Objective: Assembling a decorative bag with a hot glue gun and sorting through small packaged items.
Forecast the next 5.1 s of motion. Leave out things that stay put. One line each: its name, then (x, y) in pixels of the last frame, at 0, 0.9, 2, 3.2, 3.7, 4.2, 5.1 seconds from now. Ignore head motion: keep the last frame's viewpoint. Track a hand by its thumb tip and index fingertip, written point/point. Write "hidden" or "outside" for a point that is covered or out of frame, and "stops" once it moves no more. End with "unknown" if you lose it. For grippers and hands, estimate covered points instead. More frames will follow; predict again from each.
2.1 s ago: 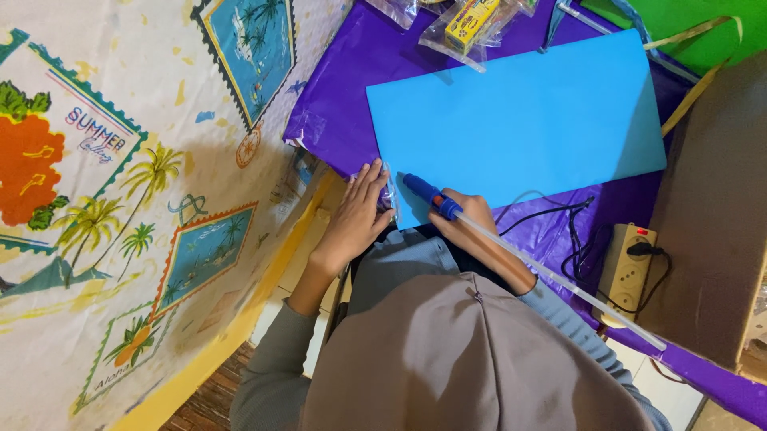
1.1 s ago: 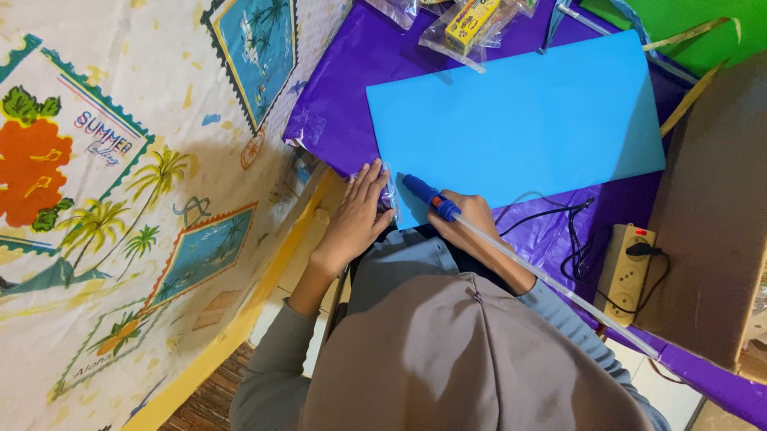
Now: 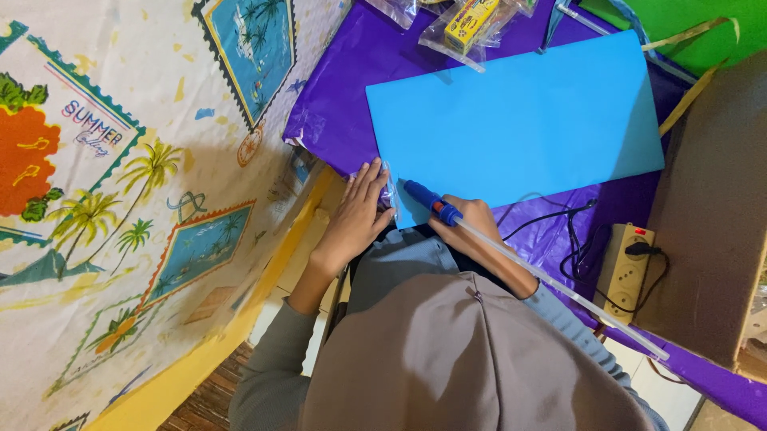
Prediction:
blue hot glue gun: (433, 202) (436, 183) (458, 174) stops
right hand: (429, 219)/(447, 220) (425, 201)/(441, 197) (453, 192)/(453, 190) (446, 192)/(445, 192) (443, 192)/(453, 206) stops

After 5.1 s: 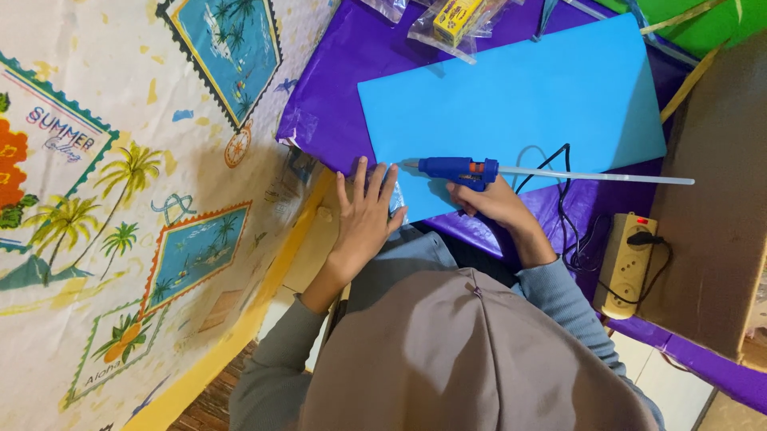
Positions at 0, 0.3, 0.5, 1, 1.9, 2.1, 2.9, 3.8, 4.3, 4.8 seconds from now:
blue hot glue gun: (459, 170) (458, 171) (459, 170) (463, 185) (449, 199) (442, 199) (433, 199) stops
left hand: (404, 206)/(395, 169) (405, 208)/(399, 170) (415, 219)/(400, 183) (405, 210)/(400, 183) (390, 177)/(394, 175) (387, 169)/(390, 170) stops
right hand: (446, 186)/(457, 200) (446, 187)/(457, 201) (448, 188)/(458, 202) (448, 199)/(462, 212) (446, 218)/(448, 206) (442, 218)/(445, 207) (431, 217)/(443, 208) (431, 218)/(446, 212) stops

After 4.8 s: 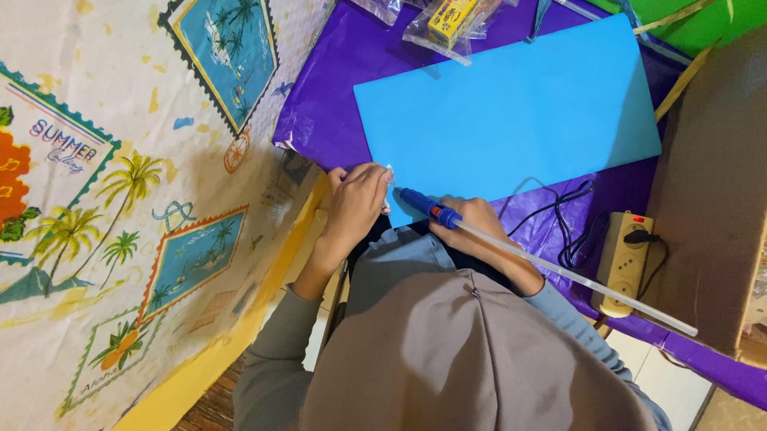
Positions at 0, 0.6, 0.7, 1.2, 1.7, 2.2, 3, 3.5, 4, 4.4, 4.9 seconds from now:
blue hot glue gun: (431, 208) (429, 207) (429, 207) (450, 186) (475, 171) (476, 174) (475, 176) (474, 176) (482, 175) stops
left hand: (387, 176)/(390, 177) (388, 175)/(389, 177) (387, 176)/(391, 176) (384, 180)/(389, 180) (397, 198)/(394, 178) (419, 227)/(398, 183) (405, 207)/(401, 193) (406, 206)/(402, 186) (407, 209)/(403, 185) (419, 234)/(397, 183) (405, 226)/(399, 189)
right hand: (430, 228)/(446, 223) (431, 229)/(443, 224) (428, 224)/(444, 222) (440, 204)/(443, 192) (457, 187)/(469, 205) (454, 187)/(467, 212) (457, 191)/(466, 207) (457, 193)/(466, 207) (468, 190)/(481, 208) stops

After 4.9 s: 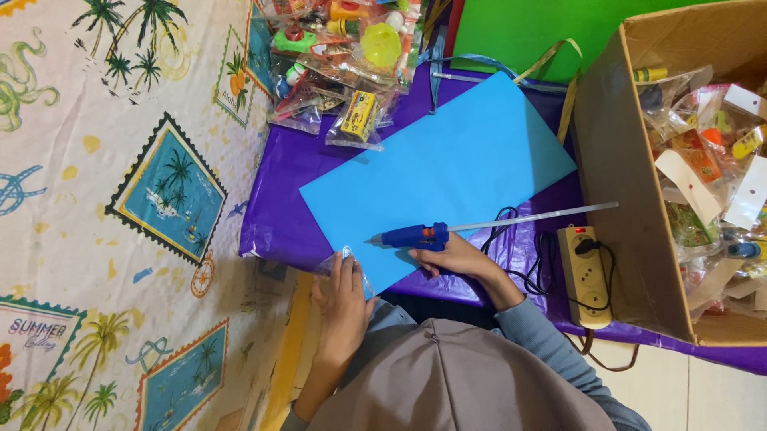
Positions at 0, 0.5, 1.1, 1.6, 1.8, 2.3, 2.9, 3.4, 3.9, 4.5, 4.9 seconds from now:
left hand: (375, 298)/(358, 267) (376, 295)/(360, 269) (378, 285)/(355, 258) (377, 288)/(356, 263) (377, 289)/(357, 263) (378, 296)/(358, 269) (372, 297)/(364, 285) (364, 304)/(364, 281) (359, 297)/(360, 279) stops
right hand: (408, 253)/(427, 267) (409, 253)/(426, 265) (410, 255)/(420, 267) (410, 255)/(425, 267) (410, 254)/(425, 267) (409, 254)/(425, 265) (410, 251)/(415, 262) (407, 250)/(411, 259) stops

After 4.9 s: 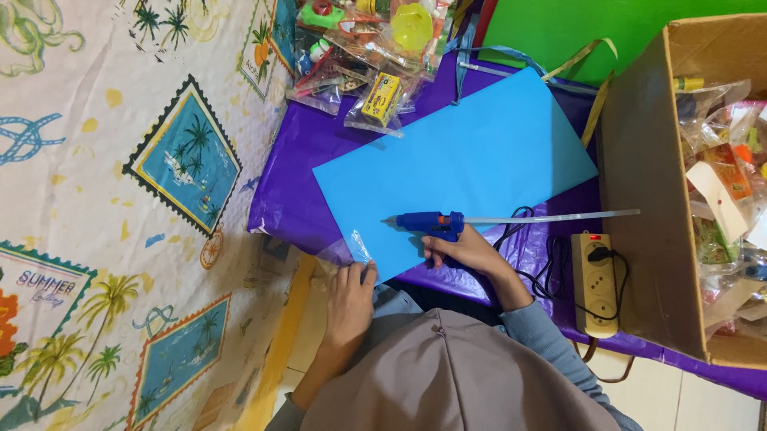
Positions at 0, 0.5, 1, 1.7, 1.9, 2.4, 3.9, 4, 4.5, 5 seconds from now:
blue hot glue gun: (433, 224) (434, 225) (433, 226) (436, 246) (432, 255) (423, 270) (411, 273) stops
left hand: (365, 280)/(374, 266) (371, 287)/(373, 269) (377, 283)/(373, 265) (376, 275)/(378, 267) (373, 273)/(374, 267) (365, 266)/(370, 263) (353, 262)/(367, 258) (360, 258)/(366, 249) (360, 261)/(366, 258) (366, 258)/(367, 256)
right hand: (420, 240)/(420, 247) (421, 240)/(422, 246) (418, 240)/(419, 250) (424, 262)/(428, 270) (423, 271)/(428, 273) (417, 284)/(419, 279) (413, 287)/(416, 269) (413, 289)/(417, 270) (412, 290)/(417, 275) (413, 291)/(416, 278)

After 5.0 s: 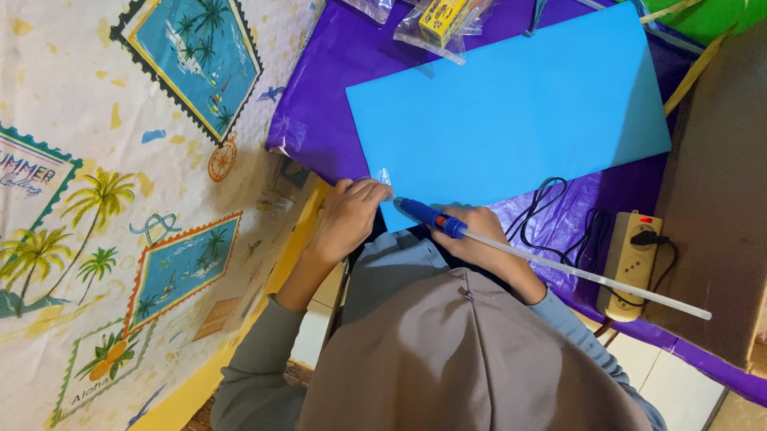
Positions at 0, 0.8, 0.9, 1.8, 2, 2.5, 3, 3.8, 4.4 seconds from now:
blue hot glue gun: (433, 218) (434, 220) (434, 220) (431, 218) (428, 218) (457, 197) (459, 186) stops
left hand: (390, 192)/(391, 191) (384, 194)/(389, 190) (384, 192)/(389, 190) (382, 198)/(387, 196) (377, 198)/(388, 197) (381, 208)/(393, 199) (398, 214)/(398, 206) (408, 230)/(398, 202) (407, 227)/(396, 204)
right hand: (433, 236)/(438, 223) (433, 235)/(441, 229) (432, 236)/(440, 227) (431, 240)/(441, 232) (428, 240)/(443, 231) (446, 220)/(457, 219) (442, 202)/(451, 219) stops

